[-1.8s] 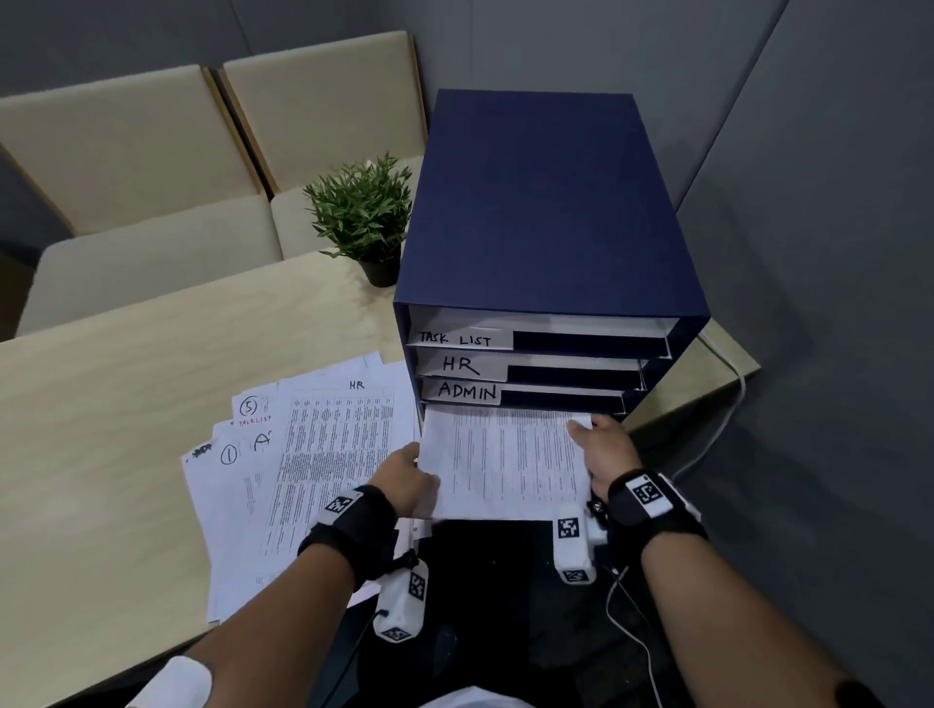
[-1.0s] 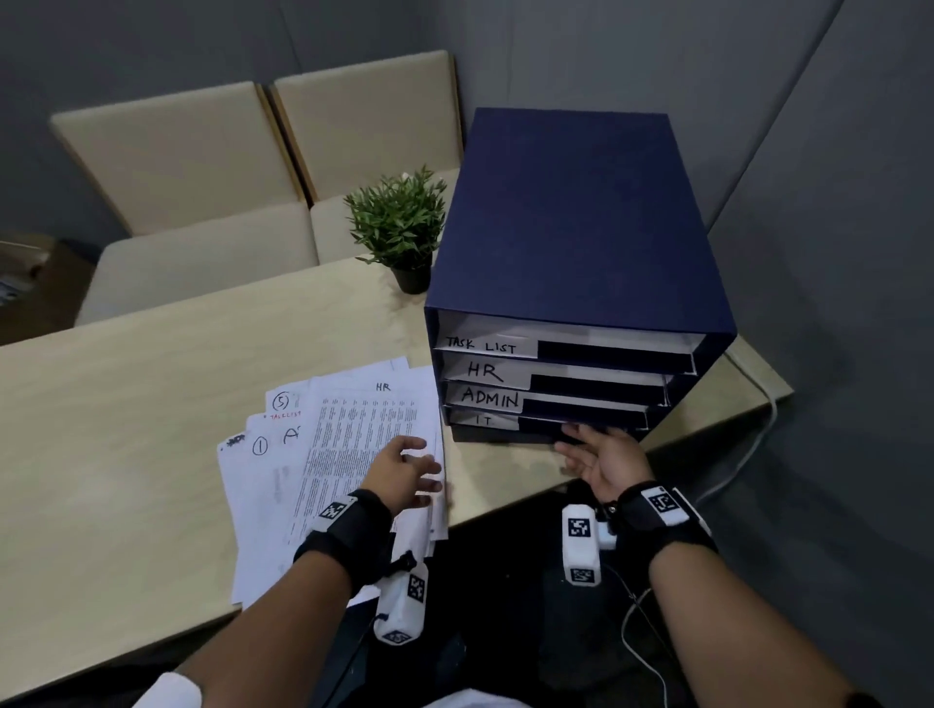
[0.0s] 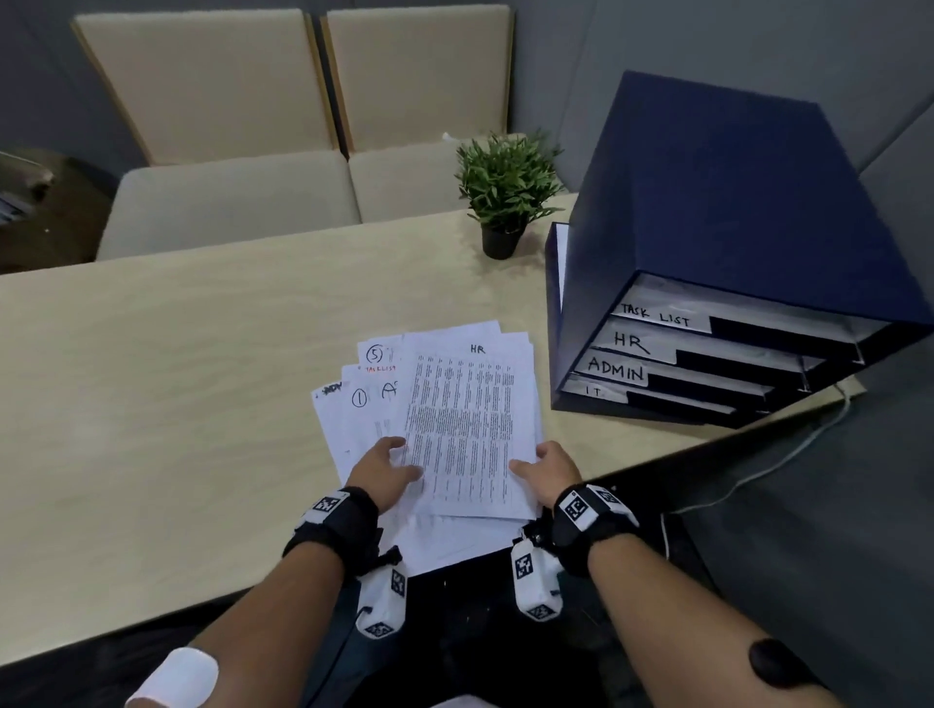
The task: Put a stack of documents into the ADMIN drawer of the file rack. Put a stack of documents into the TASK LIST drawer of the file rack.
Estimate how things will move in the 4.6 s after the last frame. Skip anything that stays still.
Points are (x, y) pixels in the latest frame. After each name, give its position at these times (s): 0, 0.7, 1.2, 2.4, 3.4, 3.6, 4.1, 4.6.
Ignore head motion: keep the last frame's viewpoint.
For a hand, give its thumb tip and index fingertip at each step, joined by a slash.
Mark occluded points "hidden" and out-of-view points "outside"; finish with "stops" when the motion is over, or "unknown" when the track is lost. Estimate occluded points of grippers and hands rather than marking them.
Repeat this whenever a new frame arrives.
document stack marked HR: (466, 428) (472, 426) (494, 427) (714, 470) (738, 391) (745, 377) hidden hidden
left hand: (418, 466)/(403, 439) (405, 426)/(381, 397) (430, 403)/(440, 380) (621, 405)/(622, 392) (633, 388)/(631, 352) (645, 364)/(630, 345) (601, 390)/(587, 372) (436, 447)/(428, 428)
right hand: (513, 461)/(534, 451) (558, 477)/(543, 454) (565, 469)/(573, 453) (761, 483)/(748, 457) (790, 428)/(772, 418) (793, 402)/(783, 389) (758, 360)/(760, 355) (573, 434)/(576, 434)

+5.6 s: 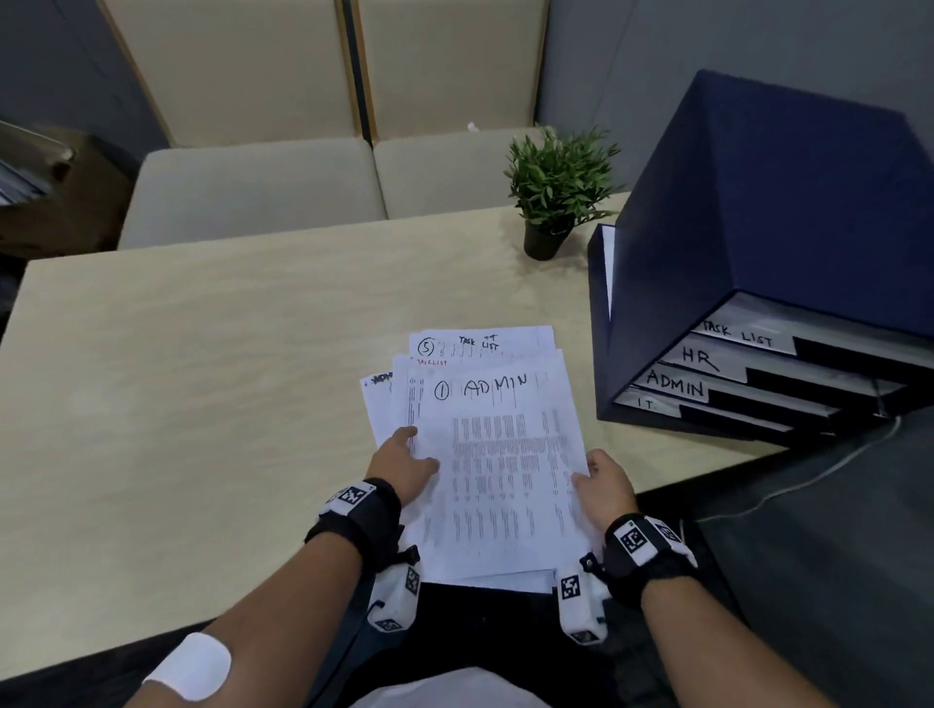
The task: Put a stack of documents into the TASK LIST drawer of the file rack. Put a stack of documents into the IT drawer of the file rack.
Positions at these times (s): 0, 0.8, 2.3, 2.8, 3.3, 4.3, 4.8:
document stack marked ① ADMIN: (499, 467) (569, 483) (791, 492) (818, 449) (782, 414) hidden hidden
document stack marked TASK LIST: (460, 347) (460, 347) (460, 347) (460, 347) (460, 347) (460, 347) (465, 442)
left hand: (432, 458)/(412, 424) (496, 444)/(507, 424) (672, 456)/(665, 429) (678, 438)/(679, 408) (677, 417)/(660, 389) (425, 459)/(418, 435) (429, 464)/(412, 431)
right hand: (577, 477)/(572, 471) (624, 498)/(625, 490) (826, 444)/(810, 432) (838, 438)/(834, 432) (816, 413)/(812, 406) (558, 459)/(558, 460) (522, 469)/(539, 461)

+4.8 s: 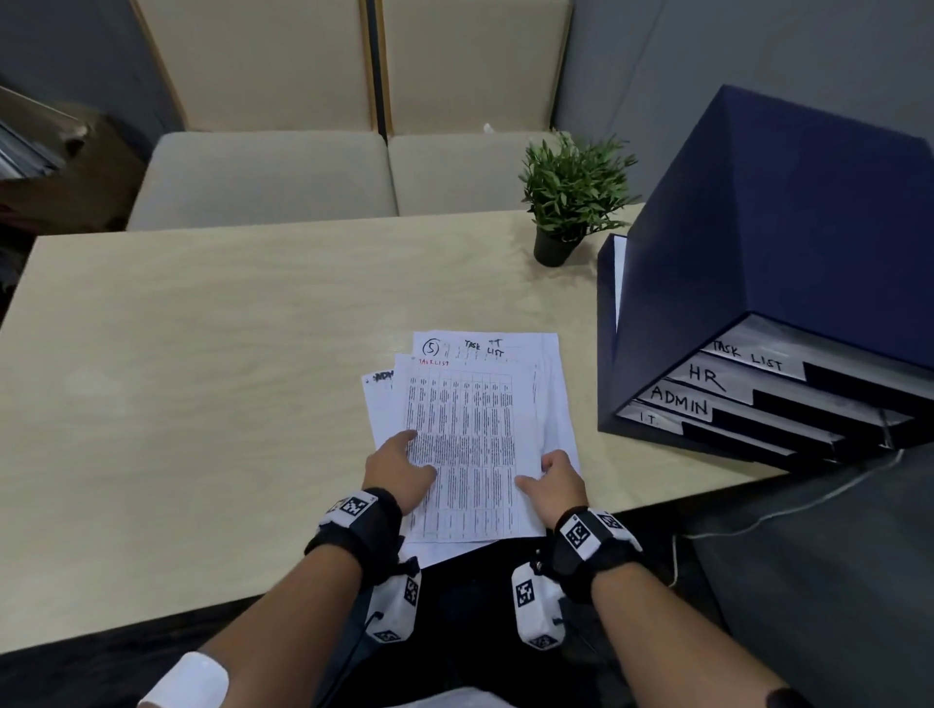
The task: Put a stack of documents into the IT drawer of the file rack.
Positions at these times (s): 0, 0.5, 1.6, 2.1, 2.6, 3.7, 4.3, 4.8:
document stack marked TASK LIST: (464, 445) (493, 462) (538, 479) (557, 448) (606, 356) (570, 459) (704, 538) (844, 540)
left hand: (427, 466)/(412, 430) (431, 469)/(415, 434) (480, 463)/(466, 459) (482, 420)/(469, 391) (515, 356)/(520, 348) (473, 437)/(481, 438) (598, 462)/(604, 437) (721, 487)/(718, 426)
right hand: (521, 476)/(538, 469) (581, 489)/(582, 496) (583, 523)/(583, 504) (623, 481)/(614, 463) (665, 379)/(662, 350) (645, 465)/(635, 443) (809, 556)/(794, 551) outside

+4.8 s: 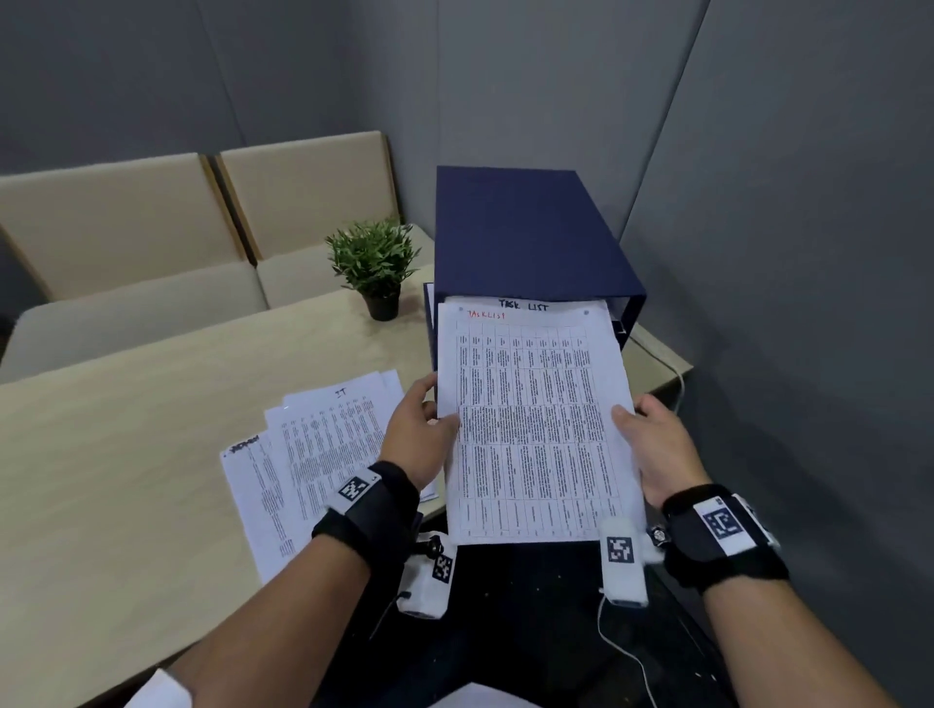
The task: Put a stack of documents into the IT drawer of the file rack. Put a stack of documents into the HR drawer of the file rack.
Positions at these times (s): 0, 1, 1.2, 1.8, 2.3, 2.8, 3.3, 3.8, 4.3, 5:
document stack marked TASK LIST: (534, 420) (548, 363) (564, 364) (557, 350) (545, 341) (531, 326) (524, 313) hidden hidden hidden
document stack marked IT: (339, 445) (339, 445) (339, 445) (339, 445) (339, 445) (339, 445) (339, 445) (339, 445) (341, 455) (354, 458)
left hand: (453, 415)/(444, 375) (479, 392)/(464, 358) (495, 386)/(479, 352) (488, 381)/(474, 338) (477, 364)/(460, 320) (462, 335)/(462, 317) (450, 345)/(440, 331) (330, 431)/(324, 418) (300, 480)/(280, 472) (298, 466)/(282, 464)
right hand: (612, 410)/(607, 417) (619, 354)/(615, 354) (638, 363)/(635, 362) (626, 342)/(625, 341) (613, 323)/(610, 320) (578, 334)/(574, 333) (571, 299)/(564, 289) (433, 392)/(432, 392) (402, 458)/(425, 445) (425, 455)/(416, 449)

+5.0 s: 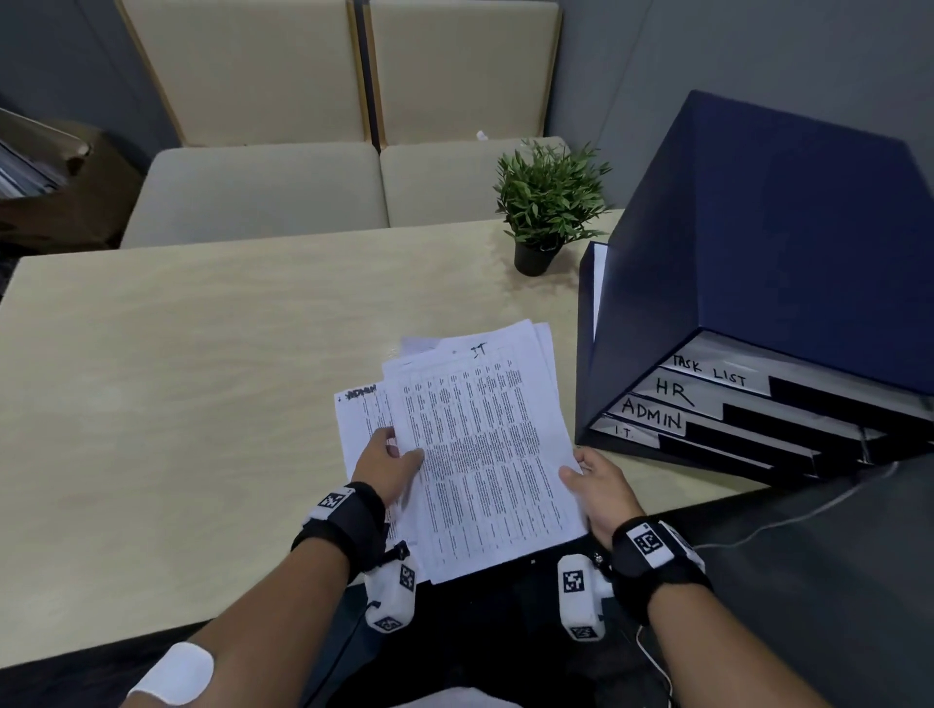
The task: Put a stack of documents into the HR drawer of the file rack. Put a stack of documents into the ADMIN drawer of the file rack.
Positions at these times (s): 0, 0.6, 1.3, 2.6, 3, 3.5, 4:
document stack marked IT: (479, 453) (528, 451) (493, 453) (695, 529) (703, 494) (709, 459) hidden
document stack marked HR with a dot: hidden (418, 456) hidden (466, 477) stops
left hand: (419, 447)/(400, 433) (400, 449)/(383, 448) (440, 418)/(410, 400) (608, 473)/(614, 464) (613, 482)/(615, 454) (622, 449)/(612, 433) (537, 461)/(531, 443)
right hand: (559, 473)/(550, 463) (607, 477)/(600, 479) (585, 480)/(579, 478) (753, 507)/(741, 502) (758, 489)/(748, 475) (751, 471)/(758, 462) (702, 474)/(702, 474)

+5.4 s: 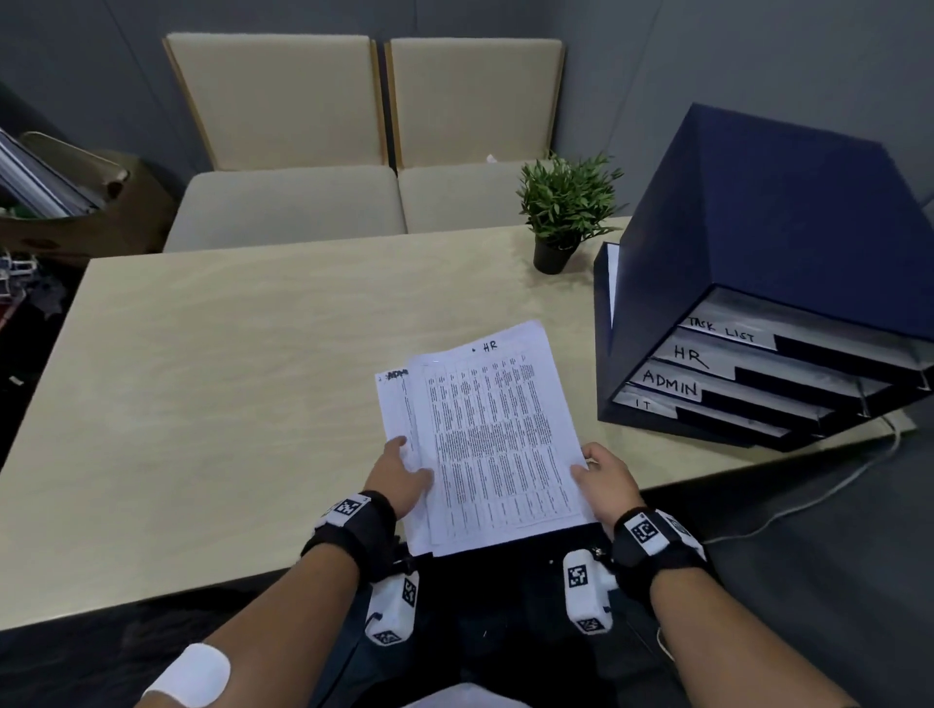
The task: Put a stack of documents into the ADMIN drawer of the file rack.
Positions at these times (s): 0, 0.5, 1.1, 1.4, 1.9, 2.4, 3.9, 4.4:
document stack marked HR with a dot: (496, 438) (523, 441) (620, 484) (675, 497) (789, 478) (799, 442) (803, 380) hidden
left hand: (429, 469)/(403, 436) (455, 405)/(459, 391) (533, 428)/(553, 406) (597, 438)/(602, 414) (677, 435)/(681, 408) (680, 447)/(697, 418) (708, 373)/(694, 358) (593, 412)/(586, 395)
right hand: (575, 471)/(567, 467) (604, 480)/(595, 472) (672, 456)/(640, 426) (729, 461)/(723, 448) (848, 448)/(842, 445) (841, 438)/(844, 428) (840, 396)/(845, 385) (768, 391)/(775, 392)

